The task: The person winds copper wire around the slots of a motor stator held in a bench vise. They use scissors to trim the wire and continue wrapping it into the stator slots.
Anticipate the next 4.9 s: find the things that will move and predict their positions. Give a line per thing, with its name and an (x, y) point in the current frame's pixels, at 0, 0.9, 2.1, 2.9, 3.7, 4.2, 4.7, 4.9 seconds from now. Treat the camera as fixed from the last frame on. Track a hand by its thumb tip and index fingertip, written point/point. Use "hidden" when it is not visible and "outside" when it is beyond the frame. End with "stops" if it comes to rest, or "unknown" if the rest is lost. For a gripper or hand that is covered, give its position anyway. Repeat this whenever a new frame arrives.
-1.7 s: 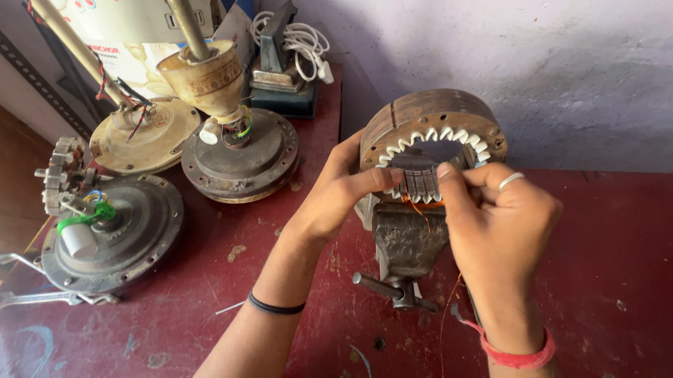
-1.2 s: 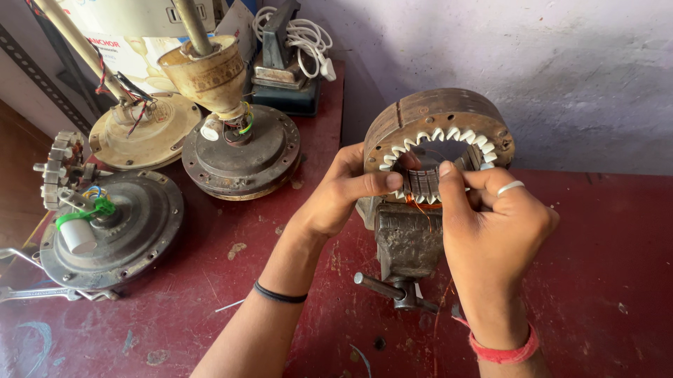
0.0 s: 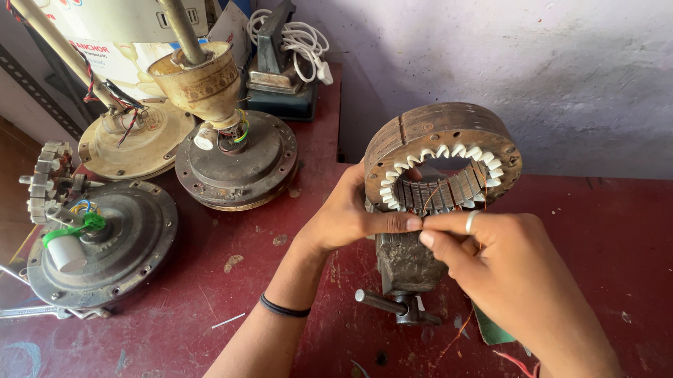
thin copper wire: (427, 208) (452, 177) (422, 181) (464, 256) (458, 271) (469, 265) (464, 271) (464, 271)
right hand: (430, 241)/(429, 229) (462, 191)/(464, 173) (428, 181)/(438, 172) (455, 211)/(461, 202) (449, 227)/(455, 216) (469, 238)/(484, 231) (436, 216)/(441, 158) (447, 221)/(451, 159)

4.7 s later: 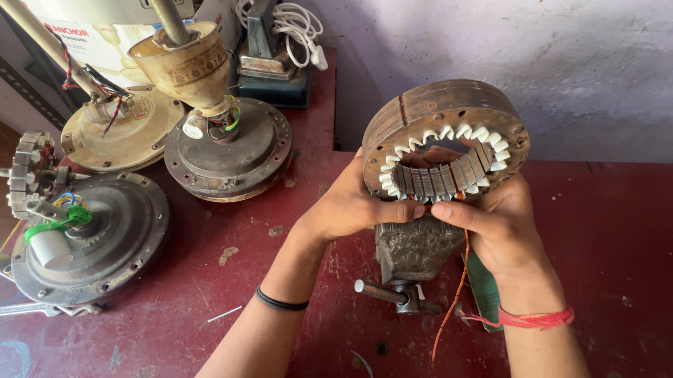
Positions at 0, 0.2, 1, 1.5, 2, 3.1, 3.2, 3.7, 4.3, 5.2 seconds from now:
thin copper wire: (466, 262) (466, 262) (466, 262) (466, 262) (466, 262) (466, 299) (467, 304) (457, 312) (450, 305) (462, 325)
left hand: (417, 214)/(420, 157) (421, 216)/(427, 168) (421, 209)/(415, 163) (416, 215)/(422, 152) (420, 211)/(420, 161) (428, 201)/(430, 159) (428, 204)/(427, 161) (430, 212)/(432, 169) (427, 212)/(429, 173) (448, 361)/(440, 343)
right hand: (440, 208)/(444, 148) (451, 213)/(455, 149) (445, 209)/(441, 164) (443, 212)/(443, 166) (453, 204)/(453, 155) (473, 289)/(455, 287) (474, 297)/(456, 296) (477, 325)/(460, 314) (457, 320)/(445, 303) (469, 317)/(451, 310)

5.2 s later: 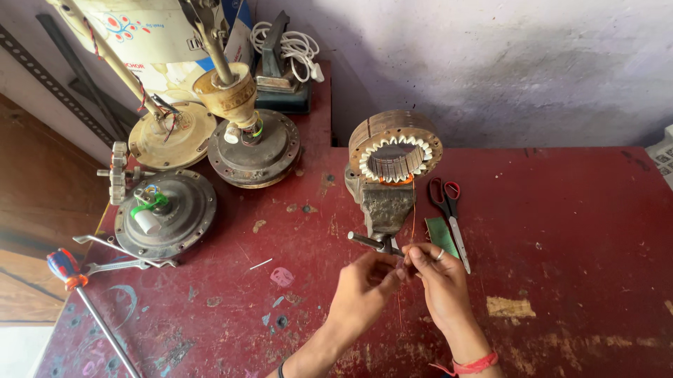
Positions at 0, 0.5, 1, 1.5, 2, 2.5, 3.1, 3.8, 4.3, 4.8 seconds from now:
thin copper wire: (408, 256) (400, 259) (400, 257) (400, 263) (390, 242) (393, 239) (397, 244) stops
green sandpaper strip: (442, 236) (442, 236) (442, 236) (442, 236) (442, 236) (445, 257) (402, 306) stops
red and black scissors: (449, 212) (449, 212) (449, 212) (449, 212) (449, 212) (449, 212) (437, 221) (452, 313) (431, 314) (435, 315)
left hand: (397, 276)/(395, 269) (397, 274)/(400, 273) (396, 264)/(391, 242) (396, 261)/(400, 239) (391, 245)/(395, 249) (396, 239)/(400, 250) (398, 244)/(402, 254) stops
right hand: (416, 253)/(405, 251) (399, 254)/(397, 245) (404, 255)/(397, 247) (409, 265)/(420, 248) (461, 220)/(465, 210) (442, 271)/(458, 259) (458, 258)/(432, 238) (444, 280)/(435, 281) (431, 286)/(431, 279) (419, 256)/(416, 279)

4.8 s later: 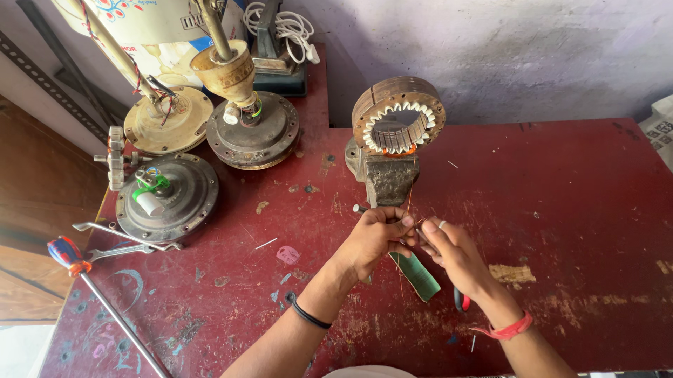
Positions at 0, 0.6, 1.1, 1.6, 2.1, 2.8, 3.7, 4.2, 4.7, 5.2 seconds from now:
thin copper wire: (409, 215) (401, 208) (409, 218) (409, 217) (412, 213) (404, 212) (392, 208) (406, 215) stops
red and black scissors: (452, 275) (443, 271) (479, 208) (474, 182) (473, 189) (451, 298) (470, 220) (481, 173) (466, 171) (473, 277)
left hand: (410, 217)/(414, 224) (403, 218)/(404, 222) (409, 223)/(406, 229) (410, 219)/(406, 224) (413, 220)/(410, 225) (409, 209)/(409, 215) (394, 214)/(391, 220) (406, 217)/(405, 223) stops
right hand: (431, 225)/(427, 249) (447, 215)/(450, 228) (421, 235)/(445, 231) (415, 233)/(428, 218) (427, 227)/(449, 234) (426, 230)/(436, 253) (473, 214)/(484, 234) (417, 225)/(435, 204) (413, 227)/(427, 216) (440, 231)/(454, 249)

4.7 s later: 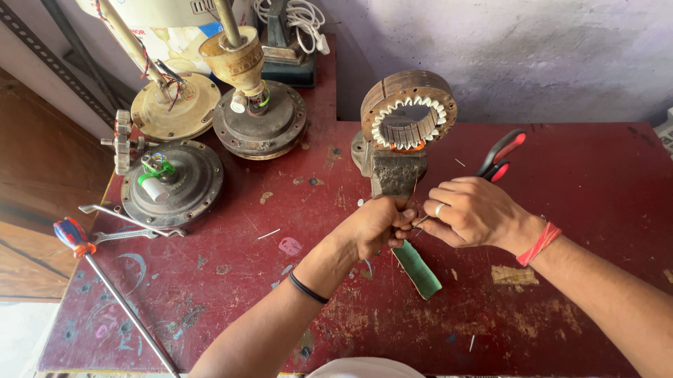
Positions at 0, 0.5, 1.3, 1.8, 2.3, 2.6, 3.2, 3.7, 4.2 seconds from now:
red and black scissors: (486, 171) (485, 282) (446, 291) (447, 296) (492, 232) (522, 189) (507, 177) (550, 195) (520, 264)
left hand: (415, 214)/(412, 218) (414, 213)/(411, 220) (419, 220)/(423, 219) (420, 224)/(425, 223) (417, 214)/(420, 221) (419, 214)/(422, 221) (422, 211)/(424, 223) (409, 206)/(422, 210) (419, 215)/(423, 219)
right hand: (421, 226)/(436, 216) (449, 231)/(462, 250) (429, 225)/(422, 249) (432, 225)/(420, 249) (510, 216)/(511, 241) (442, 223)/(466, 212) (428, 229)/(443, 219) (469, 236)/(492, 244) (454, 240)/(462, 234)

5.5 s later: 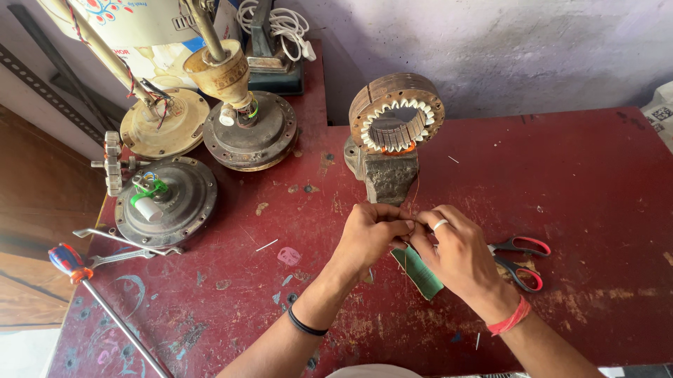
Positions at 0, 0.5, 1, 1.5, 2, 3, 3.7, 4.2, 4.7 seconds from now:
right hand: (415, 233)/(422, 220) (422, 234)/(421, 221) (417, 233)/(415, 223) (421, 226)/(420, 228) (418, 219)/(414, 217) (417, 229)/(419, 220) (417, 229)/(419, 219) (423, 230)/(423, 216) (430, 234)/(431, 221)

